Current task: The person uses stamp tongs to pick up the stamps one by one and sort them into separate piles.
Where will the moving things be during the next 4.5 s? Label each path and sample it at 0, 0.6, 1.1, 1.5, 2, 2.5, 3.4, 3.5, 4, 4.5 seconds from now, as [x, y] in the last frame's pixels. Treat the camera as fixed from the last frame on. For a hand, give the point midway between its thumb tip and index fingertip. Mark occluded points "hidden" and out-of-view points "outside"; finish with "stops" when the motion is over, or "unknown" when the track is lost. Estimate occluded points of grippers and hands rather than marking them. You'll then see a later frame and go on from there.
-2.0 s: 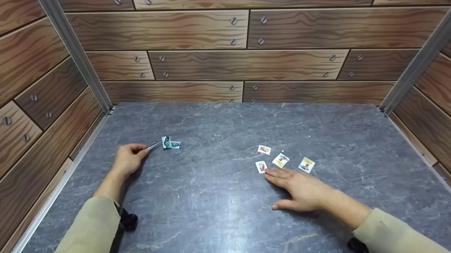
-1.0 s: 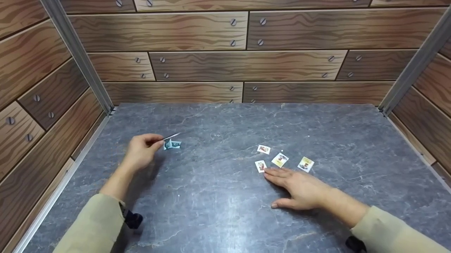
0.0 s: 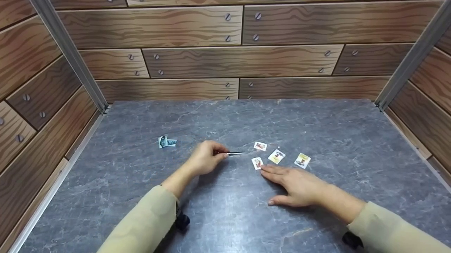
metal stamp tongs: [234, 153] [239, 157] [241, 159] stops
left hand: [235, 157] [241, 161] stops

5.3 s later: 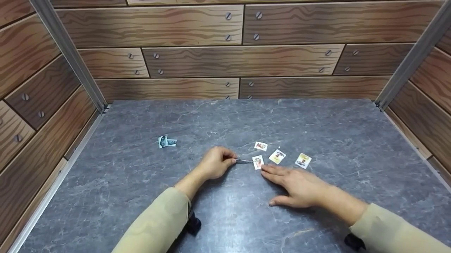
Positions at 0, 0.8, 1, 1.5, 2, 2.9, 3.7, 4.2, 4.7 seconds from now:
metal stamp tongs: [242, 161] [226, 154] [219, 152] [204, 148] [189, 150] [162, 156] [153, 160] stops
white stamp with red picture: [258, 162] [243, 154] [236, 150] [221, 146] [205, 148] [179, 153] [169, 157] stops
left hand: [243, 163] [227, 157] [220, 156] [205, 153] [190, 155] [164, 160] [156, 163] stops

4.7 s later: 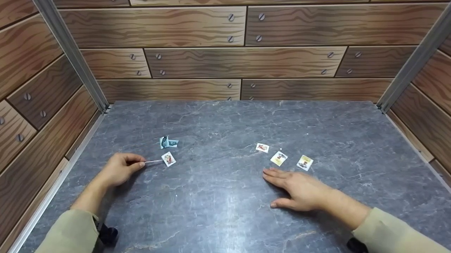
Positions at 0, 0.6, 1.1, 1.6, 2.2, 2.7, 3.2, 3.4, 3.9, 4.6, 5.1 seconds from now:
metal stamp tongs: [151, 162] [152, 163] [151, 162] [148, 163] [145, 161] [148, 153] [171, 142] [185, 139] [210, 139] [231, 142] [240, 144]
left hand: [155, 165] [155, 166] [154, 166] [152, 166] [149, 165] [152, 157] [173, 146] [187, 143] [212, 143] [231, 146] [242, 147]

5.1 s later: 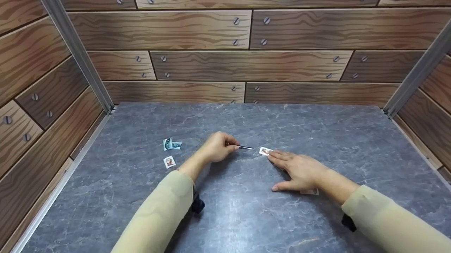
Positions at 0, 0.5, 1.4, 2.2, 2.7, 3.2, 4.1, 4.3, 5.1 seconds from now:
metal stamp tongs: [244, 148] [249, 146] [250, 149] [251, 150] [252, 151] [252, 150] [243, 147] [240, 147] [227, 145]
white stamp with red picture: [266, 151] [266, 151] [266, 151] [266, 151] [266, 151] [266, 150] [258, 148] [255, 147] [243, 146]
left hand: [245, 150] [250, 150] [250, 150] [252, 152] [252, 152] [252, 152] [243, 151] [240, 150] [228, 150]
right hand: [275, 173] [275, 173] [275, 173] [275, 173] [275, 173] [275, 173] [284, 173] [288, 175] [292, 182]

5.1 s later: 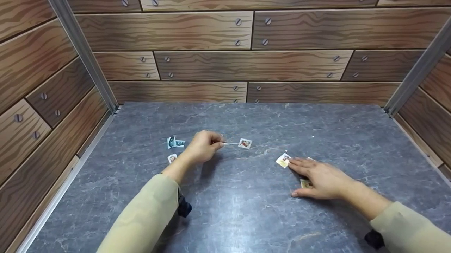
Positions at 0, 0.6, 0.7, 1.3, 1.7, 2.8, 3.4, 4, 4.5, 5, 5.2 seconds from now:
metal stamp tongs: [230, 143] [218, 142] [214, 141] [190, 145] [177, 149] [162, 158] [160, 162] [161, 160] [161, 159] [157, 159] [155, 156]
white stamp with red picture: [245, 143] [234, 140] [231, 141] [206, 143] [194, 147] [178, 155] stops
left hand: [230, 148] [219, 146] [215, 147] [191, 150] [179, 154] [165, 163] [164, 166] [164, 164] [164, 164] [159, 163] [158, 160]

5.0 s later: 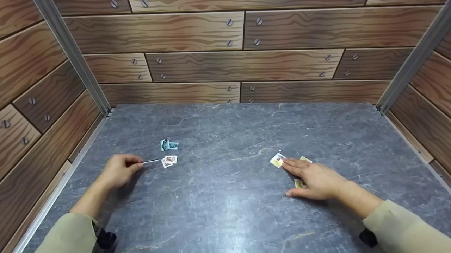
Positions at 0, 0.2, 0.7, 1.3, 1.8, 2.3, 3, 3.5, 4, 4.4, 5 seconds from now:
metal stamp tongs: [150, 162] [148, 159] [175, 140] [228, 138] [249, 147] [257, 153] [260, 158] stops
left hand: [152, 166] [152, 163] [177, 144] [228, 142] [248, 150] [257, 156] [259, 161] stops

